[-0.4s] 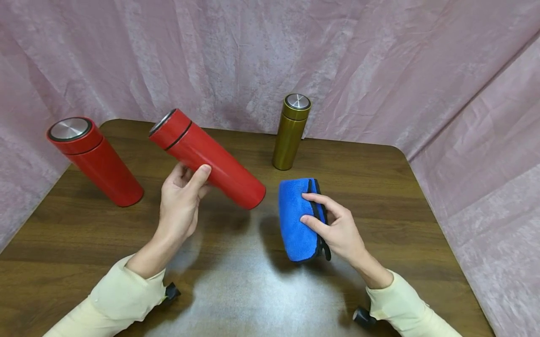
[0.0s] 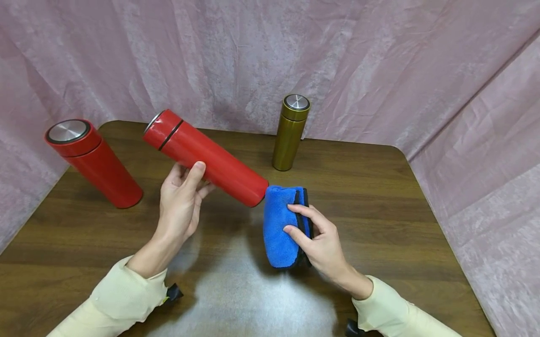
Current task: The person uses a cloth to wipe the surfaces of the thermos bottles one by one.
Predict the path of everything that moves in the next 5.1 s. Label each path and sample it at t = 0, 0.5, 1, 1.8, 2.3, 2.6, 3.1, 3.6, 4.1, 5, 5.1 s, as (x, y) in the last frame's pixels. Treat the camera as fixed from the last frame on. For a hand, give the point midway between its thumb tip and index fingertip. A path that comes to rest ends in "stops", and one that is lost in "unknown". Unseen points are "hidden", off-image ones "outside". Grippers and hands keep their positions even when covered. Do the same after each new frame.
blue cloth with black trim: (285, 227) (283, 215) (281, 208) (268, 234) (271, 238) (275, 234) (284, 219) (283, 208) (274, 211) (268, 241) (269, 242)
right hand: (284, 217) (283, 205) (281, 194) (268, 215) (272, 219) (278, 216) (285, 202) (284, 192) (274, 196) (266, 220) (268, 221)

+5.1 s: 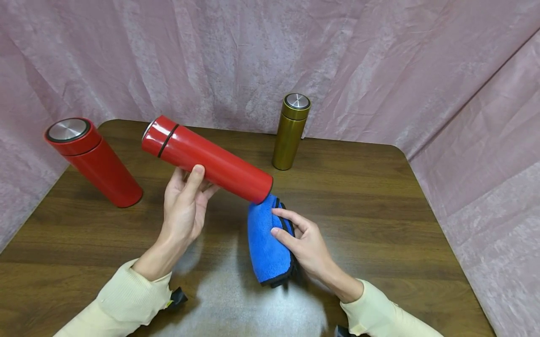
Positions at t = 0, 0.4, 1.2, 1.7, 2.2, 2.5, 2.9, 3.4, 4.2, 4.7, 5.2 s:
red thermos bottle: (208, 161) (207, 160) (212, 168) (208, 170) (209, 170) (209, 171) (197, 166) (179, 155) (160, 146) (156, 146) (153, 146)
blue cloth with black trim: (270, 241) (279, 236) (284, 220) (276, 224) (269, 240) (271, 250) (277, 255) (301, 247) (325, 238) (334, 234) (344, 230)
left hand: (200, 159) (200, 159) (205, 167) (201, 169) (202, 169) (202, 169) (192, 165) (180, 154) (162, 140) (158, 139) (154, 140)
right hand: (268, 220) (279, 216) (284, 204) (274, 208) (263, 220) (261, 229) (266, 234) (291, 226) (319, 217) (330, 214) (340, 210)

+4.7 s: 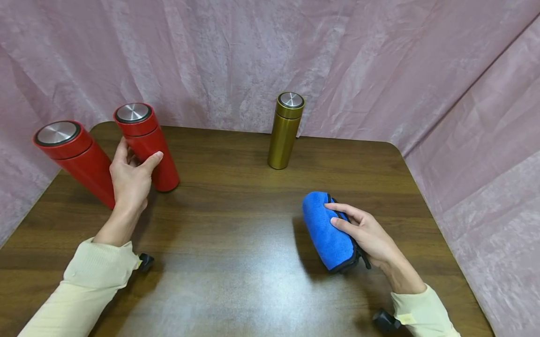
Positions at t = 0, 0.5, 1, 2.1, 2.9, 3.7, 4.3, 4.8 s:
blue cloth with black trim: (330, 232) (340, 228) (347, 225) (350, 211) (354, 201) stops
left hand: (151, 141) (147, 142) (151, 163) (226, 161) (260, 135) (274, 133) (281, 127) (281, 129)
right hand: (325, 212) (335, 209) (341, 206) (349, 195) (352, 186) stops

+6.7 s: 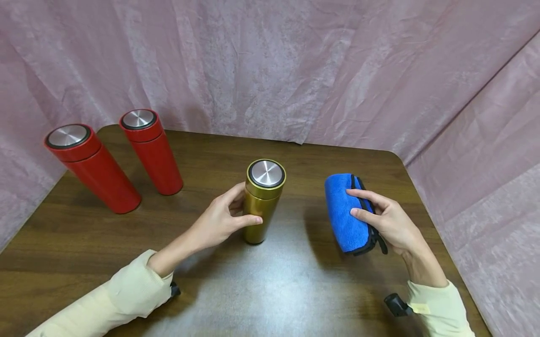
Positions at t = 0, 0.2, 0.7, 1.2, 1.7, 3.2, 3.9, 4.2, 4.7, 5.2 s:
blue cloth with black trim: (350, 214) (348, 218) (346, 219) (339, 219) (308, 196) (295, 200) (302, 187) (312, 195) (302, 207) (287, 192)
right hand: (345, 200) (342, 203) (341, 203) (334, 199) (305, 177) (280, 180) (289, 169) (299, 177) (288, 187) (274, 172)

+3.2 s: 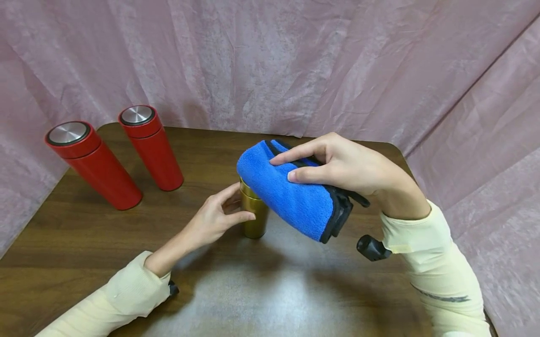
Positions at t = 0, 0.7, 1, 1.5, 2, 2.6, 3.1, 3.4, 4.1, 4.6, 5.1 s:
blue cloth with black trim: (292, 191) (299, 178) (309, 186) (299, 198) (284, 183) (292, 174) (308, 183) (311, 193) (287, 185) (288, 172) (299, 165)
right hand: (277, 171) (286, 161) (295, 169) (284, 178) (271, 164) (278, 154) (296, 164) (294, 174) (272, 167) (273, 154) (286, 147)

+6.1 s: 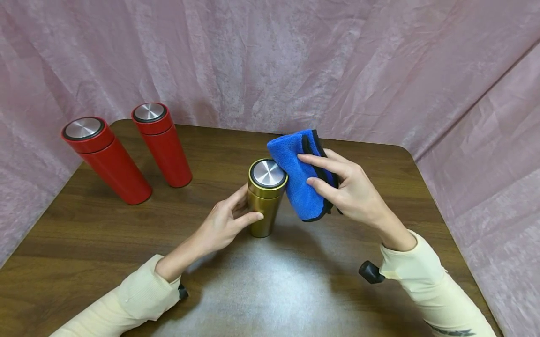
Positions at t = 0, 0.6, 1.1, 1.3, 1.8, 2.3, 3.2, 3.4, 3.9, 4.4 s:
blue cloth with black trim: (304, 175) (300, 190) (295, 207) (292, 216) (291, 226) (305, 208) (307, 186) (304, 189) (297, 202) (292, 218)
right hand: (301, 170) (292, 183) (286, 197) (284, 202) (280, 209) (290, 192) (301, 175) (298, 179) (290, 192) (284, 203)

